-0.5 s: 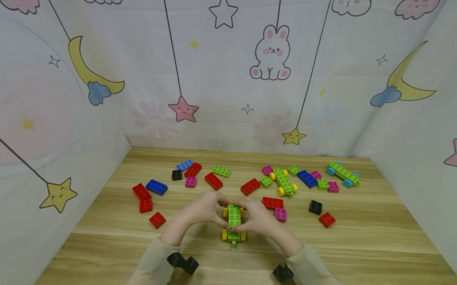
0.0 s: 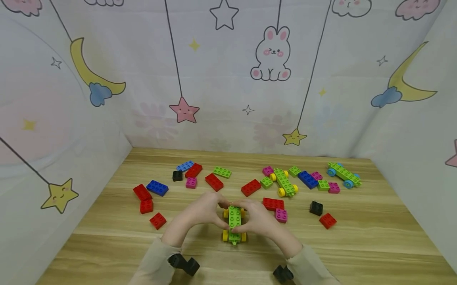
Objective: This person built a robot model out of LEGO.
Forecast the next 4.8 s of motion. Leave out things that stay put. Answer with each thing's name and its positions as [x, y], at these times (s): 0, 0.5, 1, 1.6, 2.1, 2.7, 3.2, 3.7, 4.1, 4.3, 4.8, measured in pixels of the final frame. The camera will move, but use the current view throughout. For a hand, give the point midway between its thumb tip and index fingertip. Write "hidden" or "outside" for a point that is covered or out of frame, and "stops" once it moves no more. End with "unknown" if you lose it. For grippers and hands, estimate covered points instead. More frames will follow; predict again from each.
right hand: [226, 214] [226, 215] [226, 215] [226, 215] [226, 214] [244, 204] [287, 198] [315, 203] [318, 215] [319, 217] [321, 213]

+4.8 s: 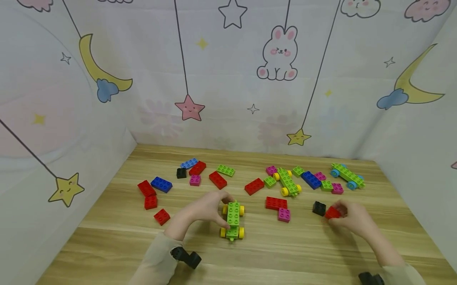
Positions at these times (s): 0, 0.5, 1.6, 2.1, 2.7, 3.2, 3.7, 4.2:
red square LEGO brick: [333, 214] [299, 195] [238, 196] [234, 201] stops
right hand: [324, 213] [292, 194] [232, 196] [227, 200] stops

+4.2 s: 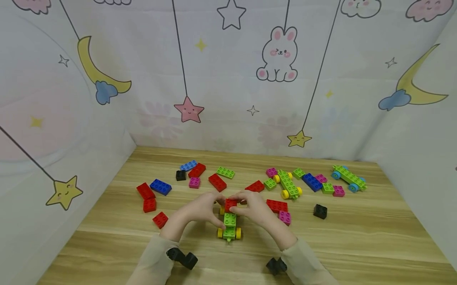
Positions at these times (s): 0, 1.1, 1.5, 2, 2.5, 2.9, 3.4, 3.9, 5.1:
green LEGO car with yellow wheels and raised green plate: [230, 222] [230, 222] [230, 222] [230, 222] [230, 222] [230, 222] [230, 223] [228, 223] [196, 216]
red square LEGO brick: [231, 206] [230, 206] [231, 206] [231, 206] [231, 206] [231, 207] [230, 206] [229, 206] [199, 199]
left hand: [223, 214] [224, 214] [224, 214] [224, 205] [225, 204] [226, 204] [225, 204] [225, 205] [195, 197]
right hand: [225, 202] [225, 202] [226, 202] [226, 203] [227, 203] [227, 203] [227, 203] [227, 204] [196, 197]

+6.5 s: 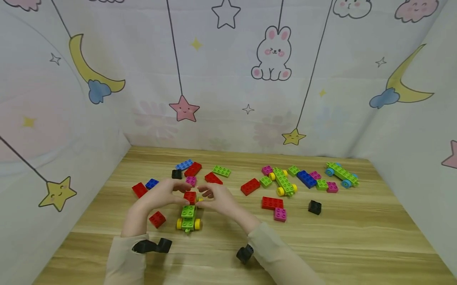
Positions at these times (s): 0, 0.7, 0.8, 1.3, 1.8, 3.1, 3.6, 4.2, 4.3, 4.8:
bare green LEGO car base with yellow wheels: [283, 182] [283, 182] [283, 182] [283, 182] [283, 181] [285, 182] [285, 183] [285, 183] [286, 182] [292, 175]
right hand: [193, 194] [239, 178] [248, 175] [276, 174] [277, 178] [277, 180] [276, 181] [276, 181] [277, 180] [282, 174]

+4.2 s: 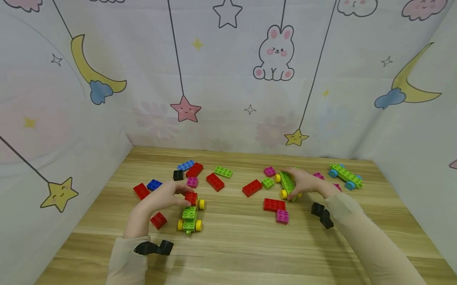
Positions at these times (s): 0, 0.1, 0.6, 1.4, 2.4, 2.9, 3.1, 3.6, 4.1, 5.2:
bare green LEGO car base with yellow wheels: [288, 184] [289, 184] [294, 177] [269, 197] [253, 225] stops
right hand: [279, 182] [279, 182] [284, 175] [260, 193] [243, 221] [241, 224] [241, 223] [242, 221] [252, 222] [251, 222]

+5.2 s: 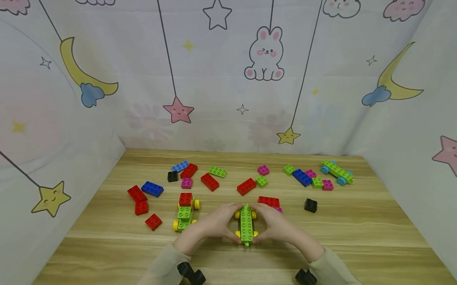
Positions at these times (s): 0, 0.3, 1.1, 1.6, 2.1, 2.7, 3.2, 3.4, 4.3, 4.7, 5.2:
pink square LEGO brick: [264, 169] [264, 169] [264, 169] [264, 169] [264, 169] [264, 169] [264, 169] [263, 169] [264, 164] [257, 172] [252, 189]
right hand: [246, 220] [247, 219] [259, 181] [263, 171] [263, 167] [260, 168] [260, 168] [260, 168] [259, 164] [253, 172] [248, 188]

